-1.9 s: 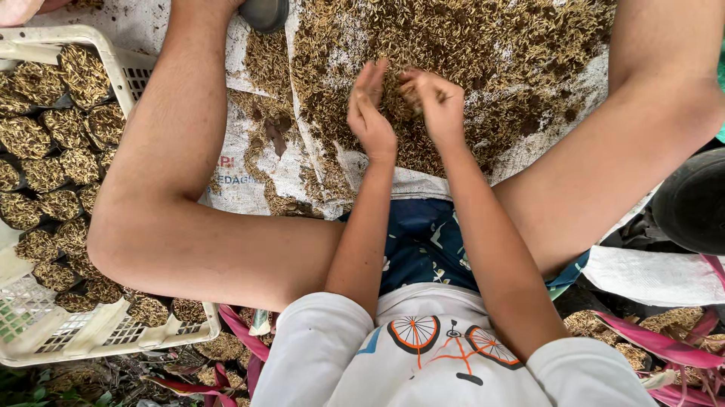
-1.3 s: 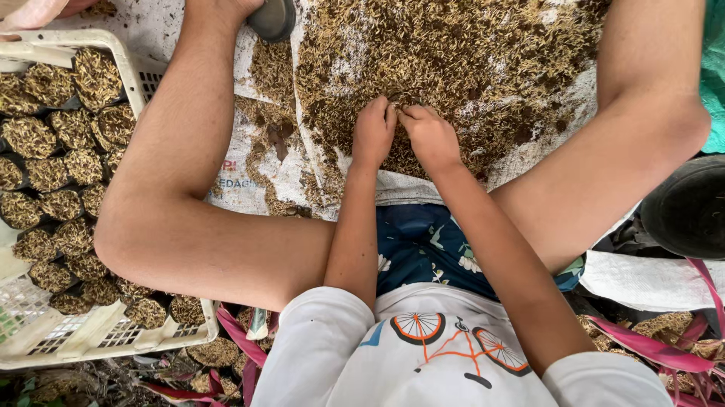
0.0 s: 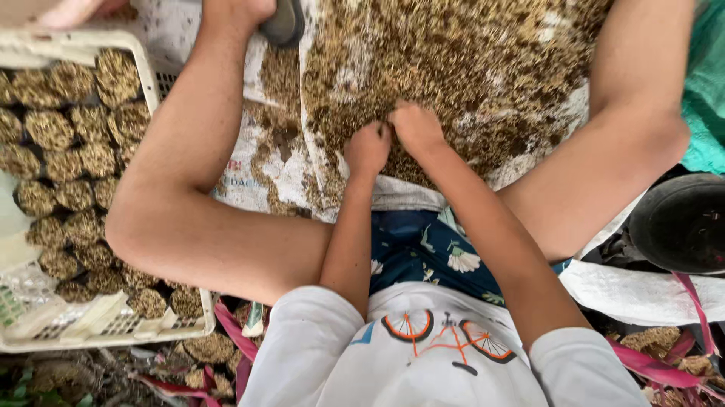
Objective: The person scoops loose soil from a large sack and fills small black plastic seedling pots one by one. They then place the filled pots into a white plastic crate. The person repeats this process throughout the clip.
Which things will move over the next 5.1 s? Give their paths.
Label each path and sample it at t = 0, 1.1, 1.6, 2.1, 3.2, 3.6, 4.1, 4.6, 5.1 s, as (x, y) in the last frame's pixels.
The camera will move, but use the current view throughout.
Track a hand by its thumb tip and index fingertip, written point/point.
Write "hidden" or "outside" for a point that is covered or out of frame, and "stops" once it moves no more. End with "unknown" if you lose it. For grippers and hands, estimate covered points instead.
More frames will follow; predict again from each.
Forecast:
small black plastic seedling pot: (389, 129) (397, 129) (407, 135) (403, 136) (390, 120) (404, 130) stops
left hand: (388, 123)/(384, 130) (392, 116)/(386, 124) (391, 120)/(376, 114) (384, 112)/(377, 101) (379, 94)/(389, 89) (348, 95)/(323, 73) (353, 55)/(357, 14) (381, 121)/(385, 100) (397, 125)/(386, 112)
right hand: (403, 125)/(398, 123) (406, 149)/(401, 117) (444, 125)/(457, 110) (428, 127)/(429, 121) (403, 130)/(396, 111) (451, 85)/(448, 77) outside (413, 104)/(414, 86) (426, 103)/(425, 98)

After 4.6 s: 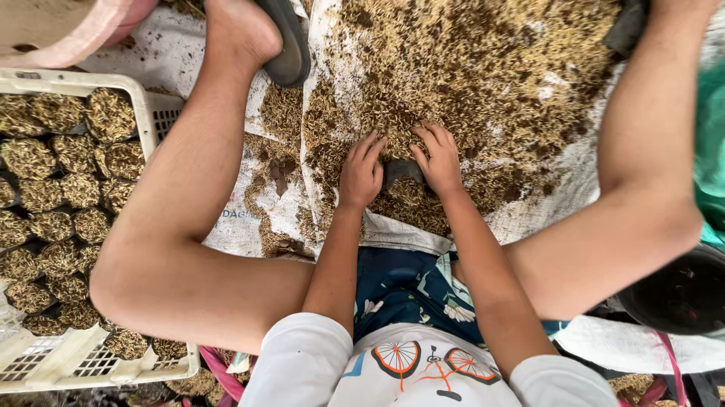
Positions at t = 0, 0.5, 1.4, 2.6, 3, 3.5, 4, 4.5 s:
small black plastic seedling pot: (402, 184) (402, 184) (408, 165) (406, 178) (411, 155) (416, 168) (409, 193) (409, 193)
left hand: (378, 161)/(383, 140) (394, 168)/(384, 154) (404, 150)/(406, 145) (392, 163)/(382, 170) (387, 162)/(381, 168) (407, 156)/(403, 138) (410, 165)/(392, 168) (379, 146)/(375, 146)
right hand: (410, 148)/(412, 130) (424, 152)/(423, 145) (403, 198)/(403, 164) (404, 188)/(406, 183) (399, 168)/(395, 160) (438, 166)/(430, 136) (429, 167)/(432, 152) (433, 172)/(432, 157)

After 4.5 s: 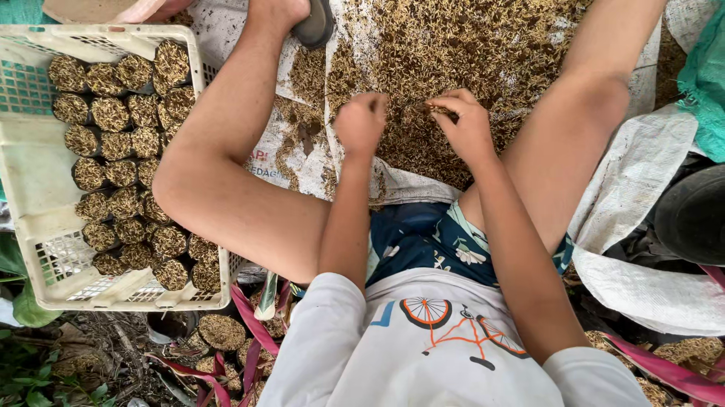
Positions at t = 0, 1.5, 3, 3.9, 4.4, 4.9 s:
small black plastic seedling pot: (403, 129) (397, 124) (406, 131) (148, 210) hidden hidden
left hand: (384, 100)/(381, 102) (401, 123)/(399, 133) (407, 115)/(409, 116) (131, 197)/(148, 196) (160, 151)/(168, 166) (251, 46)/(242, 46)
right hand: (432, 113)/(431, 99) (422, 145)/(414, 113) (444, 122)/(462, 88) (466, 115)/(471, 96) (696, 90)/(705, 72) outside

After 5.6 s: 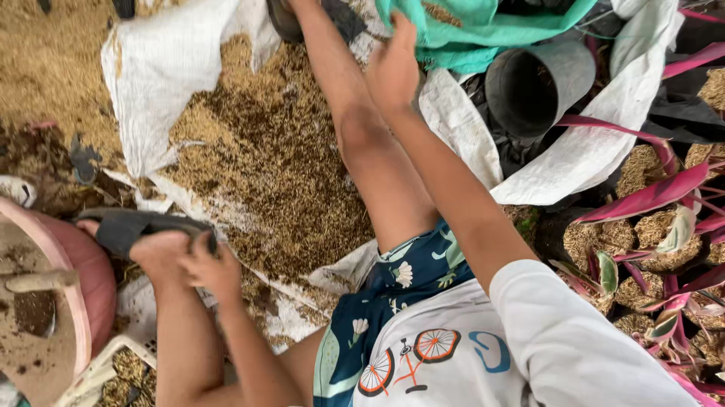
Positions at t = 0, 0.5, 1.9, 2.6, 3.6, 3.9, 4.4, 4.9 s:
small black plastic seedling pot: hidden hidden (295, 208) (315, 213) (314, 207) (316, 214) (313, 210) (275, 208)
left hand: (224, 245)/(206, 236) (267, 235)/(264, 228) (281, 211)/(288, 207) (301, 209)/(295, 199) (314, 213)/(297, 206) (305, 220)/(301, 217) (303, 223)/(301, 210) (267, 222)/(263, 211)
right hand: (382, 50)/(394, 17) outside (302, 200)/(302, 191) (311, 199)/(307, 195) (316, 201)/(314, 192) (318, 206)/(317, 199) (305, 201)/(306, 194) (266, 47)/(267, 19)

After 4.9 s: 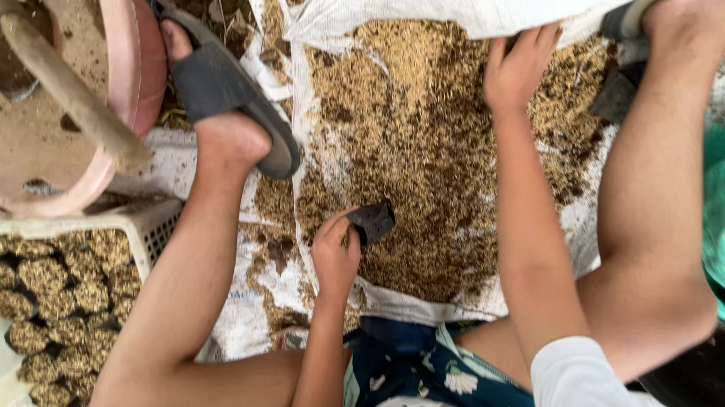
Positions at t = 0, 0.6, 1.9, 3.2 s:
small black plastic seedling pot: (370, 222) (353, 209) (339, 244) (410, 233)
left hand: (350, 228)/(355, 213) (335, 216)/(340, 200) (329, 242)/(325, 229) (390, 226)/(392, 219)
right hand: (505, 33)/(541, 7) (398, 72)/(400, 34) (343, 271)/(338, 248) outside

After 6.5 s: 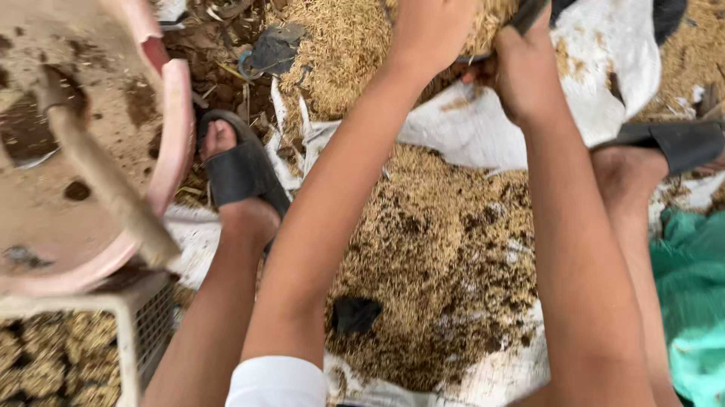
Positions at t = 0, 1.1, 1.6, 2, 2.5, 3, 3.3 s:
small black plastic seedling pot: (355, 314) (365, 256) (364, 254) (397, 281) (396, 299) (353, 269) (348, 265)
dark grey plastic bucket: (481, 23) (498, 209) (696, 244) outside outside stops
right hand: (502, 36)/outside (514, 214)/(575, 209) (664, 244)/(673, 234) outside (396, 298)/(389, 281) (394, 280)/(388, 285) (408, 246)/(418, 246)

